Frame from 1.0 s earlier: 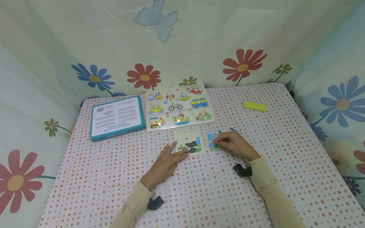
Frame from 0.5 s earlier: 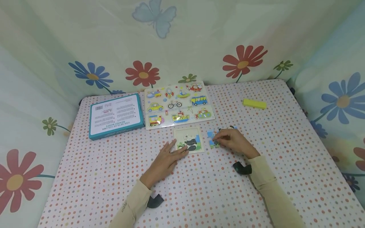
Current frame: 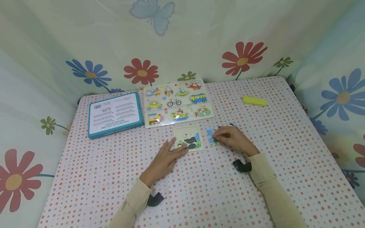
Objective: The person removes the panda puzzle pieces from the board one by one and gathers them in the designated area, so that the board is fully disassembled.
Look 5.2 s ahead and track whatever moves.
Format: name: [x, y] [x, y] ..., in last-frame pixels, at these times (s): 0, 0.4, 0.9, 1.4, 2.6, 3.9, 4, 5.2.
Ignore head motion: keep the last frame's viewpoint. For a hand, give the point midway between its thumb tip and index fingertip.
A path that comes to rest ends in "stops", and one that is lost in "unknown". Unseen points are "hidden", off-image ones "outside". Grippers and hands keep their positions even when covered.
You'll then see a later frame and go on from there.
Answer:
right hand: [223, 138] [223, 138] [214, 135] [195, 133] [197, 132] stops

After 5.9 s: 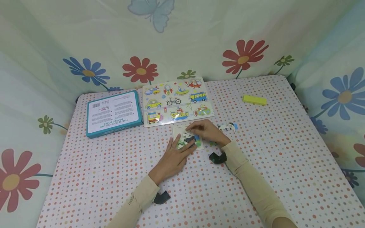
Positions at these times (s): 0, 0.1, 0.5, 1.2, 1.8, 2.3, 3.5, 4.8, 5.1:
black and white panda torso puzzle piece: [189, 136] [189, 136] [189, 136] [189, 136] [193, 133] [211, 131] [225, 136] stops
right hand: [196, 130] [196, 130] [196, 131] [196, 131] [201, 127] [220, 125] [234, 134] stops

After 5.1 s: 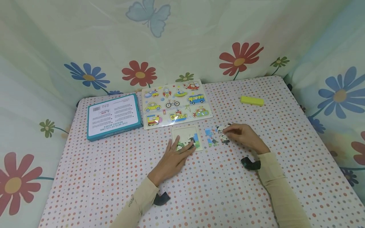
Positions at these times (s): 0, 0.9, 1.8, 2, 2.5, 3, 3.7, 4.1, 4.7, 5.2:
blue-edged panda puzzle piece: [194, 137] [194, 137] [194, 137] [194, 137] [194, 137] [194, 137] [193, 137] [193, 137] [213, 130] [232, 131]
right hand: [233, 133] [202, 131] [202, 132] [202, 132] [202, 133] [201, 133] [201, 135] [202, 134] [221, 126] [241, 128]

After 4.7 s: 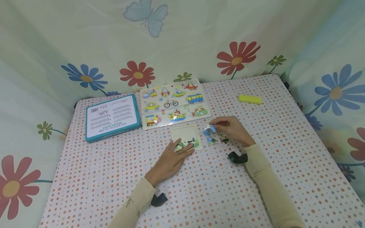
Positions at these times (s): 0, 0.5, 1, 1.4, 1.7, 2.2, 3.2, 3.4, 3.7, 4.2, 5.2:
blue-edged panda puzzle piece: [212, 129] [231, 130] [235, 136] stops
right hand: [219, 125] [240, 126] [244, 131] [243, 131] [243, 131] [243, 130] [244, 128] [239, 127] [207, 128] [190, 134] [189, 136]

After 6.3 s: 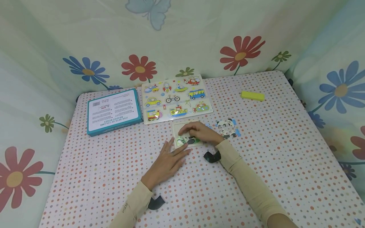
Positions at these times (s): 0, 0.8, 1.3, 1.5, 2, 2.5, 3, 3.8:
green corner puzzle piece: [180, 142] [180, 141] [180, 141] [180, 141] [181, 140] [185, 137] [208, 136] [216, 148]
right hand: [192, 132] [190, 135] [189, 136] [189, 137] [189, 135] [194, 131] [217, 131] [224, 144]

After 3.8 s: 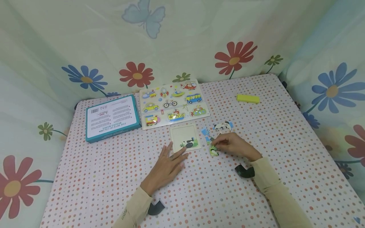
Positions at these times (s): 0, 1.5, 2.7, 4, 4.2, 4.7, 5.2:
left hand: [194, 159] [194, 159] [197, 159] [202, 157] unknown
right hand: [222, 146] [219, 143] [196, 134] [194, 135] stops

